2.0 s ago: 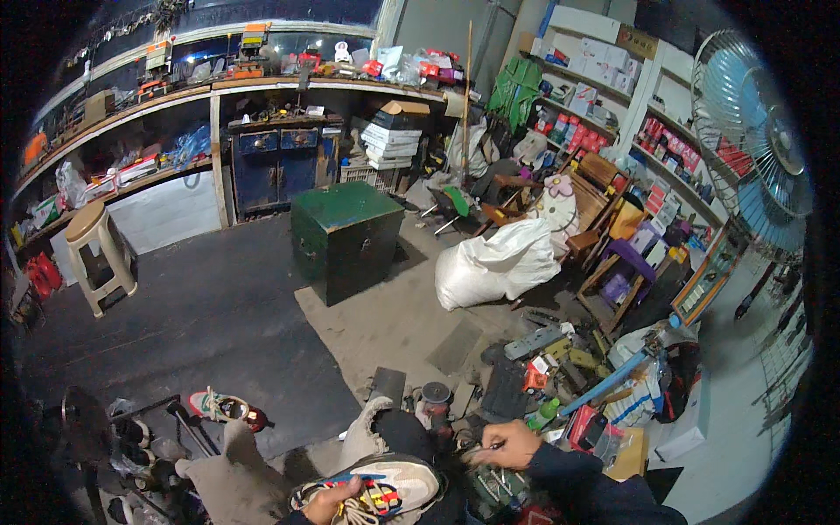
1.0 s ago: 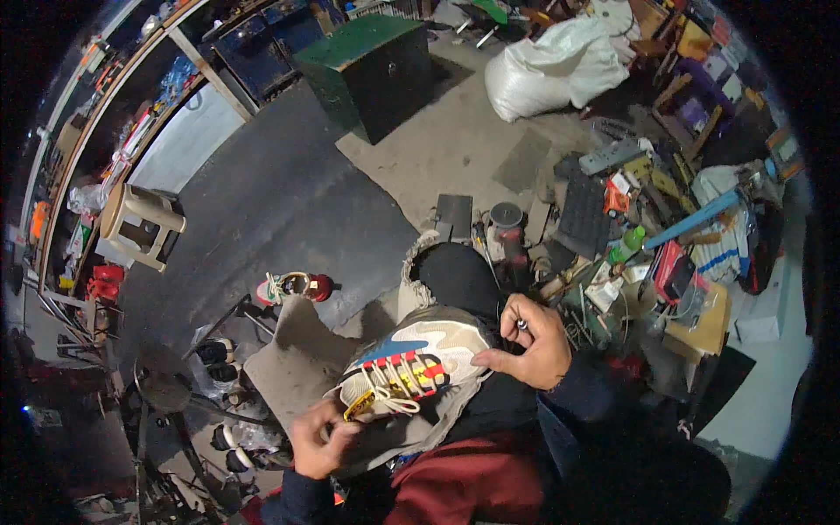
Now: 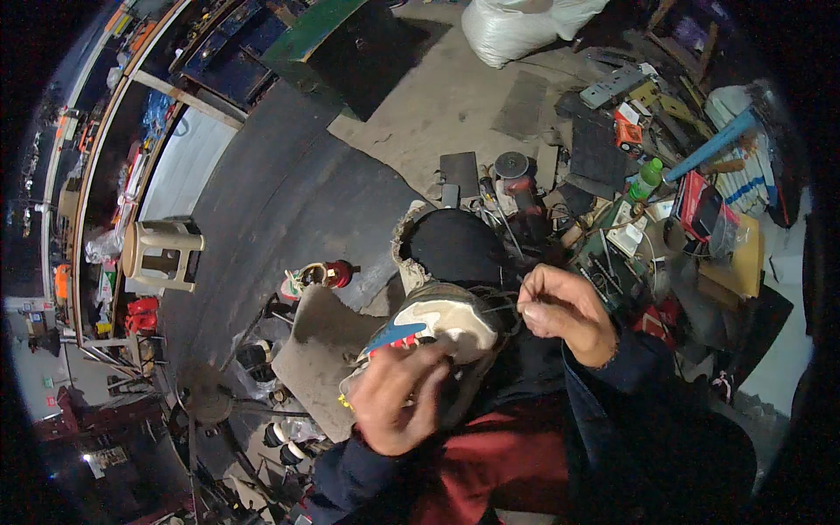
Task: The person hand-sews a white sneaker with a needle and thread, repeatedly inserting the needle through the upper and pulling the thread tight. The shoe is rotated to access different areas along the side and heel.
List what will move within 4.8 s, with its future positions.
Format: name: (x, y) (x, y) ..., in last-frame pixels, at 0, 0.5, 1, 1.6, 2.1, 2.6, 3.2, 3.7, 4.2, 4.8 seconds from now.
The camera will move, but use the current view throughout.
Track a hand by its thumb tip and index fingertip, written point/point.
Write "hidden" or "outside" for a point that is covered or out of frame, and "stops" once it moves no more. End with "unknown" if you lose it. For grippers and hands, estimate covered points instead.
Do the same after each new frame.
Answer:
white sneaker with blue, red and yellow trim: (420, 341) (423, 334) (416, 346) (416, 346) (416, 346) (416, 346) (416, 346) (416, 346) (410, 355) (404, 350)
metal sewing awl: (526, 291) (504, 321) (607, 247) (508, 328) (510, 328) (503, 321) (654, 224) (547, 297) (520, 291) (513, 308)
thin sewing thread: (499, 302) (499, 299) (505, 306) (490, 303) (498, 308) (493, 303) (503, 308) (491, 299) (481, 293) hidden
left hand: (436, 372)/(437, 352) (465, 338)/(462, 336) (451, 302)/(451, 303) (448, 329)/(452, 326) (487, 354)/(489, 348) (465, 324)/(462, 320) (460, 299)/(458, 300) (462, 298)/(459, 300) (454, 296)/(457, 294) (243, 433)/(251, 433)
right hand: (526, 314)/(524, 314) (524, 337)/(508, 320) (612, 220)/(576, 236) (527, 337)/(524, 329) (530, 332)/(511, 321) (526, 334)/(514, 328) (677, 198)/(646, 218) (521, 312)/(526, 312) (483, 335)/(512, 315) (466, 337)/(509, 324)

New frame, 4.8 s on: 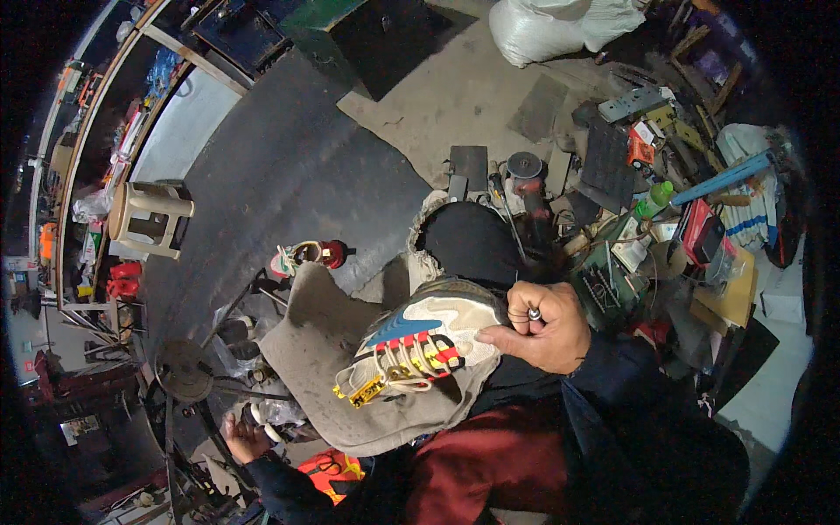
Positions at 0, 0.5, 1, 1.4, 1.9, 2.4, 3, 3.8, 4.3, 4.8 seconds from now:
white sneaker with blue, red and yellow trim: (417, 346) (414, 337) (418, 330) (430, 328) (428, 330) (418, 334) (404, 325) (415, 334) stops
metal sewing awl: (533, 312) (523, 310) (558, 208) (523, 324) (523, 320) (514, 305) (496, 301) (540, 273) (530, 272) (537, 274)
thin sewing thread: hidden hidden (510, 306) (510, 306) (510, 306) (510, 306) (510, 306) (531, 309) hidden hidden
left hand: (222, 415)/(230, 415) (268, 426)/(274, 428) (400, 383)/(360, 349) (505, 343)/(456, 264) (500, 334)/(456, 263) (491, 326)/(467, 264) (474, 321)/(466, 263) (221, 429)/(241, 435) (378, 396)/(368, 382) (312, 399)/(328, 405)
right hand: (481, 338)/(526, 328) (471, 332)/(512, 323) (538, 217)/(547, 210) (538, 343)/(513, 311) (539, 336)/(509, 308) (545, 312)/(507, 297) (514, 297)/(499, 297) (529, 291)/(519, 285) (533, 277)/(525, 271) (536, 283)/(527, 275)

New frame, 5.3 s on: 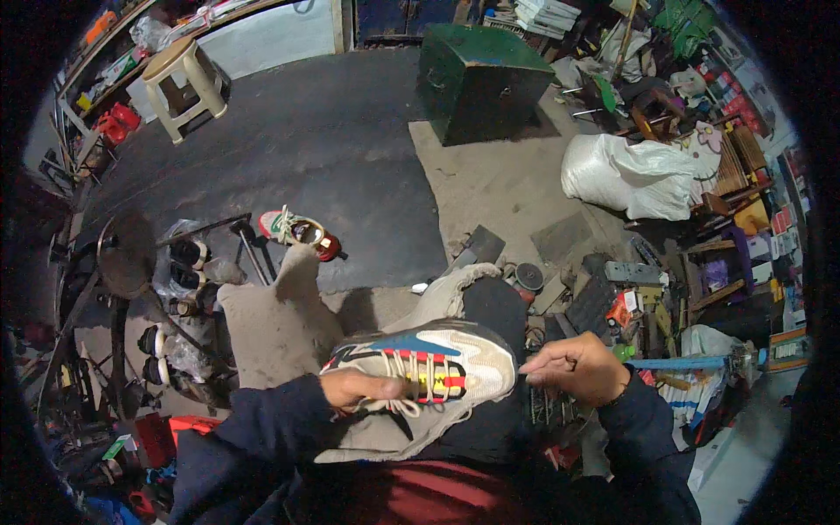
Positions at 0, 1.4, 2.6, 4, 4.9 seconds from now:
white sneaker with blue, red and yellow trim: (423, 370) (437, 368) (427, 370) (459, 363) (451, 367)
metal sewing awl: (533, 373) (561, 354) (537, 359) (542, 399) (550, 389)
left hand: (396, 390)/(429, 361) (451, 323)/(481, 344) (330, 403)/(316, 412) (520, 375)/(528, 334) (516, 371)/(526, 324)
right hand: (530, 380)/(525, 373) (532, 372)/(565, 355) (491, 376)/(524, 364) (531, 416)/(516, 414) (556, 396)/(530, 394)

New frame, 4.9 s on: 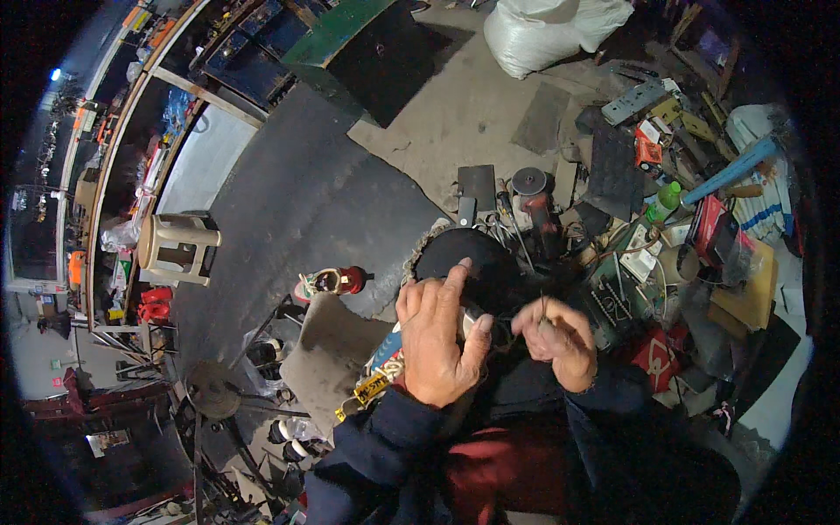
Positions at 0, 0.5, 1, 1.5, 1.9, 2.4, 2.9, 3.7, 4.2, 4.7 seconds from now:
metal sewing awl: (542, 316) (538, 300) (532, 315) (510, 332) (631, 266) (569, 312) (510, 293) (517, 311) (512, 321) (508, 311)
left hand: (489, 318)/(470, 268) (479, 326)/(482, 318) (442, 318)/(438, 288) (456, 326)/(452, 324) (446, 307)/(444, 308) (274, 396)/(309, 394) (333, 425)/(337, 421) (247, 445)/(263, 440) (276, 429)/(293, 439) (270, 430)/(288, 445)
right hand: (543, 326)/(530, 329) (543, 321)/(533, 318) (544, 329)/(518, 325) (525, 347)/(507, 331) (642, 240)/(621, 261) (539, 321)/(540, 332) (477, 343)/(502, 309) (470, 344)/(512, 330) (463, 343)/(506, 334) (464, 338)/(503, 327)

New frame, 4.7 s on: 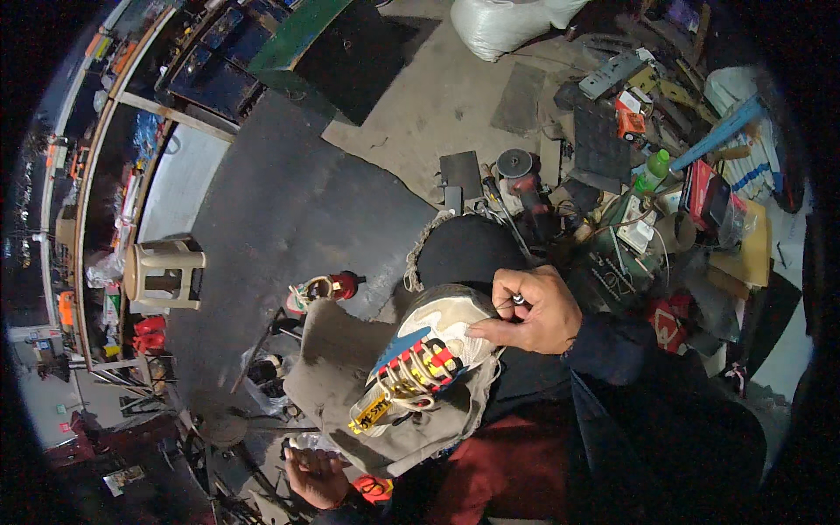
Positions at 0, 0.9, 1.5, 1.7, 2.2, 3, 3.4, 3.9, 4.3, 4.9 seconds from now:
white sneaker with blue, red and yellow trim: (424, 357) (429, 352) (429, 355) (425, 355) (417, 352) (430, 355) (430, 355) (424, 359) (408, 370) (422, 352)
metal sewing awl: (517, 299) (528, 328) (515, 316) (514, 315) (500, 313) (545, 277) (532, 273) (540, 279) (534, 280) (536, 286)
thin sewing thread: hidden (512, 323) (512, 323) (512, 323) (512, 323) (534, 313) hidden hidden hidden hidden
left hand: (282, 454)/(302, 466) (507, 344)/(450, 280) (494, 336)/(459, 277) (491, 337)/(464, 278) (481, 330)/(461, 275) (276, 463)/(295, 460) (315, 461)/(301, 456) (372, 423)/(371, 425) (351, 429)/(355, 434) (438, 383)/(459, 321)
right hand: (474, 334)/(513, 317) (541, 342)/(516, 314) (545, 321)/(514, 314) (548, 312)/(519, 314) (519, 314)/(501, 315) (534, 297)/(521, 291) (535, 282)/(522, 277) (538, 288)/(526, 283) (531, 296)/(517, 292) (529, 297)/(528, 295)

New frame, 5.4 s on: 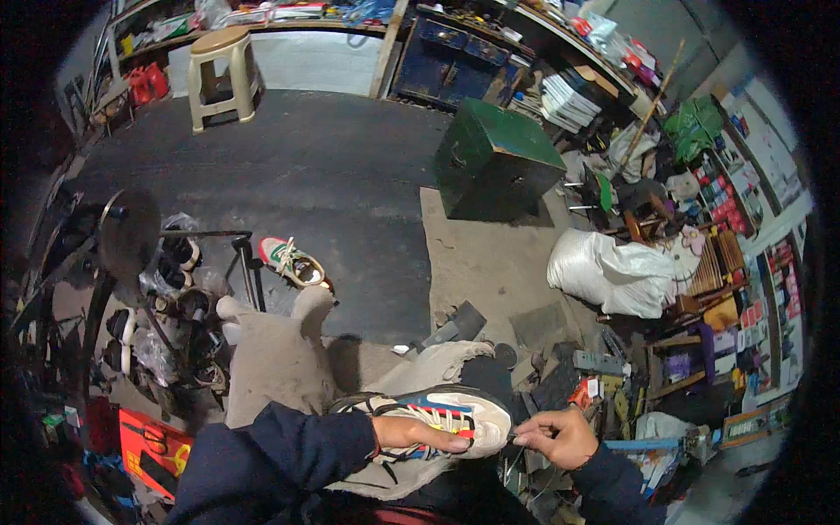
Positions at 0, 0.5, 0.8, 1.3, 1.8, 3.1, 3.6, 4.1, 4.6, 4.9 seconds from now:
white sneaker with blue, red and yellow trim: (428, 424) (427, 426) (433, 423) (430, 422) (422, 420) (445, 421) stops
metal sewing awl: (528, 434) (527, 438) (534, 423) (526, 460) (511, 429) (532, 453) (496, 461) (503, 436) (557, 432) (543, 449)
left hand: (466, 445)/(484, 429) (447, 397)/(468, 418) (442, 394)/(458, 412) (414, 382)/(430, 402) (382, 409)/(388, 405) (463, 456)/(498, 447) (492, 417)/(486, 418) (496, 411)/(488, 414) (492, 403)/(487, 404) (493, 402)/(488, 405)
right hand: (519, 440)/(517, 434) (511, 446)/(524, 432) (506, 432)/(537, 426) (557, 455)/(518, 430) (477, 443)/(504, 439) (542, 443)/(527, 452) (505, 467)/(497, 457) (509, 451)/(502, 439) (552, 424)/(551, 403) (530, 439)/(516, 445)

